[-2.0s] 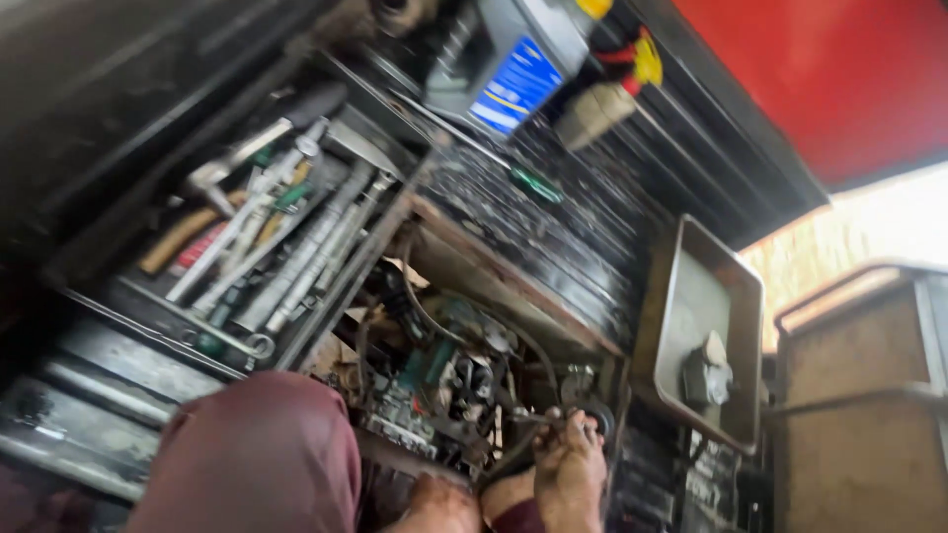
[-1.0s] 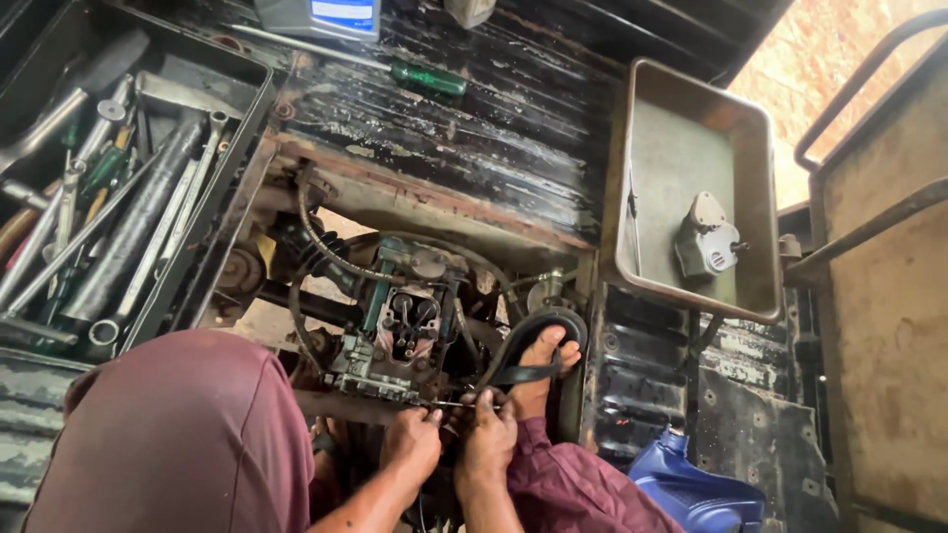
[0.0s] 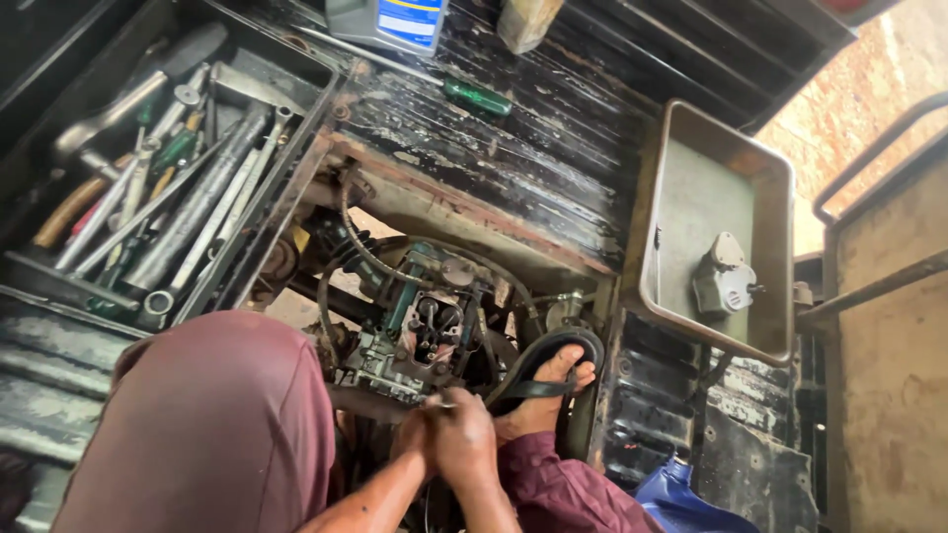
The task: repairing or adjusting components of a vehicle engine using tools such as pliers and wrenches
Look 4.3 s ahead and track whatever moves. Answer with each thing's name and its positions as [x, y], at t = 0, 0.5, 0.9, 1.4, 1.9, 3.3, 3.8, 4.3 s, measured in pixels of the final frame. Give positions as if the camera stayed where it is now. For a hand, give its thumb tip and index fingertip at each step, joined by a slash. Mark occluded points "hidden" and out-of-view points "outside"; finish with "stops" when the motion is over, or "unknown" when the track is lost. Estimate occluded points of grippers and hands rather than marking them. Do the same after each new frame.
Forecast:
small thin metal wrench: [441, 406] [462, 409] [443, 410] [459, 410] [444, 407] [442, 407] [447, 420] hidden
left hand: [440, 418]/[437, 416] [438, 424]/[443, 430] [441, 420]/[440, 427] [449, 414]/[444, 432] [440, 421]/[436, 428] [434, 415]/[432, 416] [434, 427]/[417, 430] unknown
right hand: [458, 393]/[455, 394] [486, 397]/[481, 394] [449, 390]/[445, 393] [493, 404]/[484, 399] [441, 405]/[437, 404] [464, 398]/[471, 410] [482, 409]/[475, 423] [447, 427]/[447, 454]

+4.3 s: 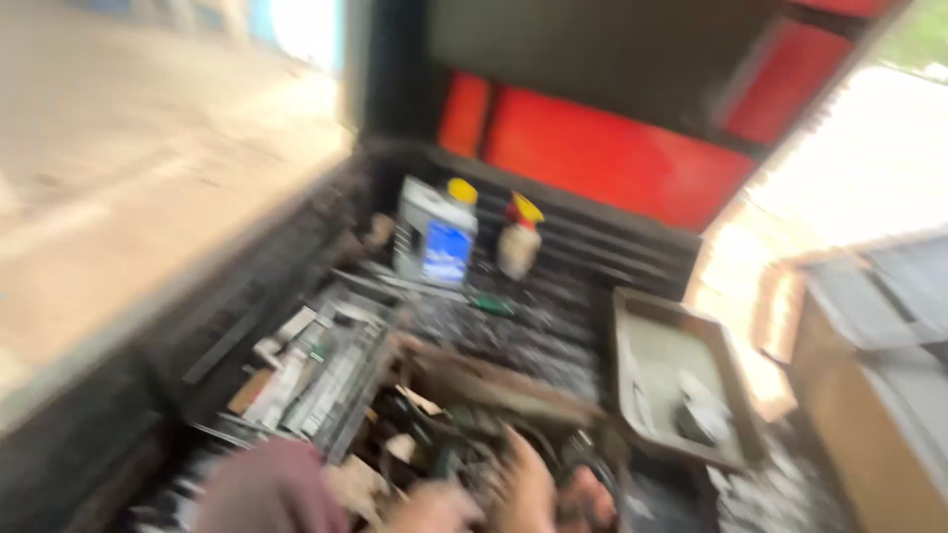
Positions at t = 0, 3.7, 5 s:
yellow-handled pliers: hidden [460, 306] [645, 445]
right hand: [475, 427]/[478, 448] [632, 521]/[654, 446] [498, 427]/[496, 420]

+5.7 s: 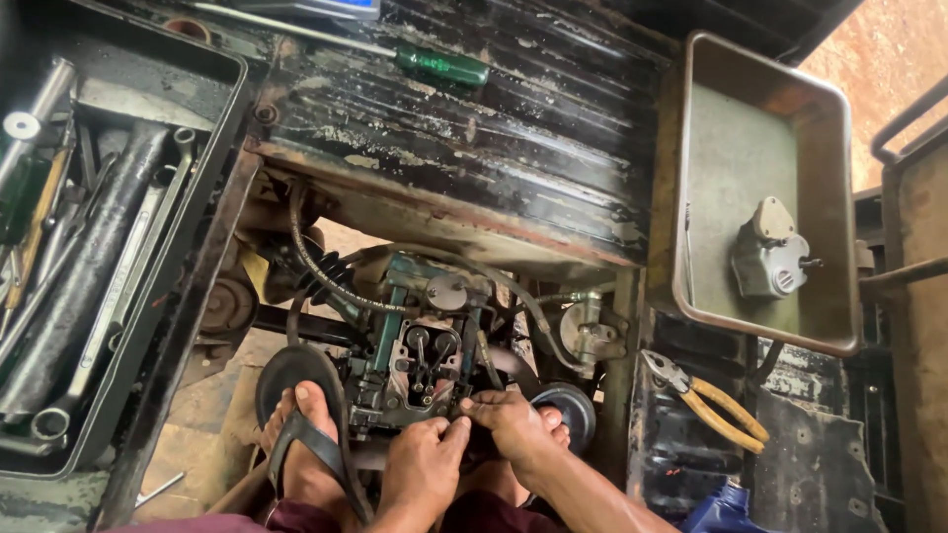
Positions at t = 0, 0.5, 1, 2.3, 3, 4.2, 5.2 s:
left hand: [463, 419]/[450, 447] [469, 414]/[455, 445] [470, 402]/[460, 436] [471, 412]/[476, 384] [445, 384]/[446, 371] [541, 430]/[529, 419] [542, 426]/[534, 416]
right hand: [464, 404]/[458, 416] [469, 403]/[462, 414] [496, 393]/[488, 361] [526, 443]/[534, 431] outside [562, 419]/[552, 410] [564, 415]/[554, 405]

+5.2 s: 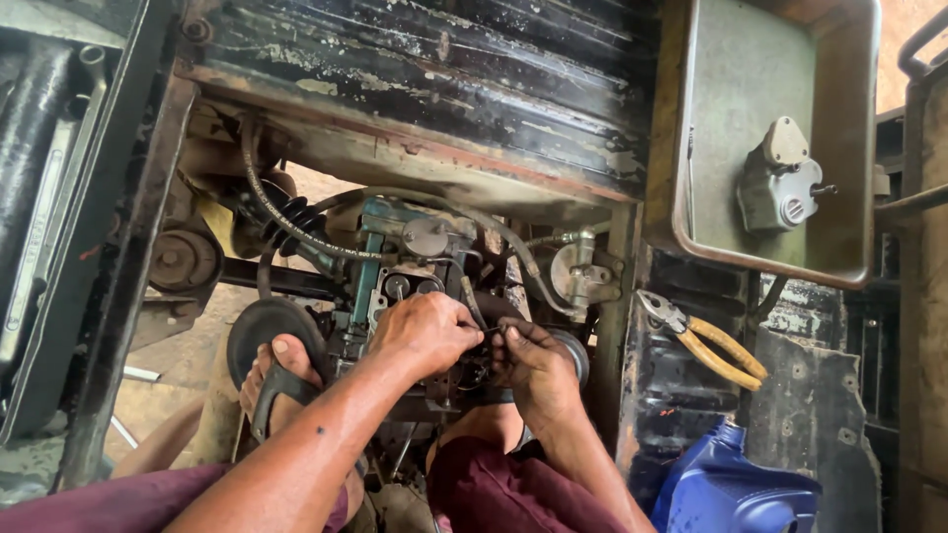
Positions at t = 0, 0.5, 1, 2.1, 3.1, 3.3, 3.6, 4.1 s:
left hand: [481, 339]/[476, 331] [480, 338]/[477, 330] [479, 337]/[476, 329] [474, 325]/[477, 320] [471, 316]/[476, 290] [473, 318]/[474, 298] [474, 317]/[472, 306] [473, 318]/[472, 306]
right hand: [513, 331]/[504, 322] [510, 332]/[508, 321] [506, 335]/[508, 323] [483, 335]/[491, 308] [477, 343]/[482, 301] [476, 340]/[486, 300] [478, 337]/[482, 299] [475, 334]/[476, 298]

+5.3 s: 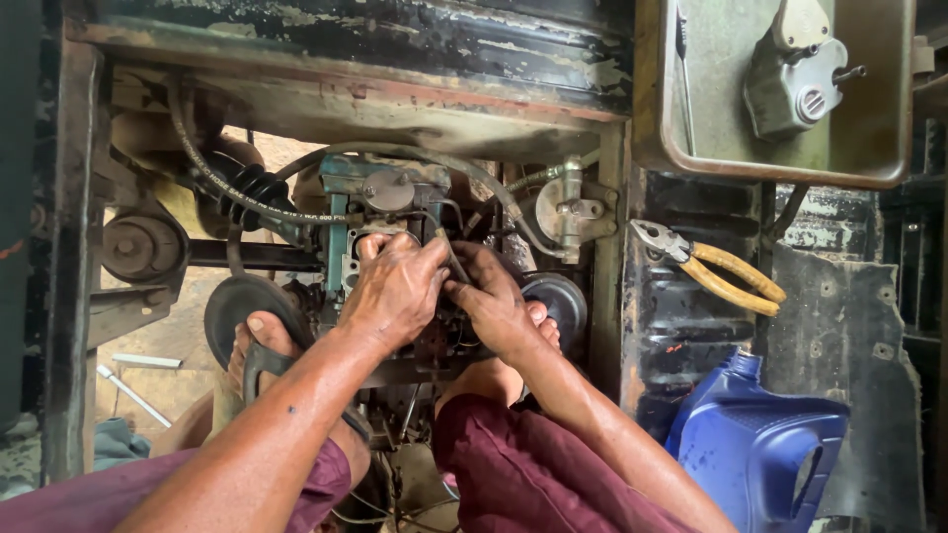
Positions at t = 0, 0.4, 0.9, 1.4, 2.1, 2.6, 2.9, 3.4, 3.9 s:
yellow-handled pliers: [705, 264] [705, 264] [705, 264] [705, 264] [721, 255] [510, 327] [511, 325] stops
left hand: [444, 271]/[442, 256] [445, 270]/[440, 258] [447, 270]/[441, 259] [440, 281]/[434, 274] [427, 288]/[439, 287] [428, 282]/[444, 280] [434, 281]/[443, 280] [426, 277]/[441, 277] [434, 279]/[439, 279]
right hand: [449, 288]/[449, 247] [448, 285]/[446, 248] [450, 290]/[447, 243] [557, 304]/[546, 245] [722, 327]/[721, 307] [566, 372]/[543, 327] [561, 369]/[545, 323] stops

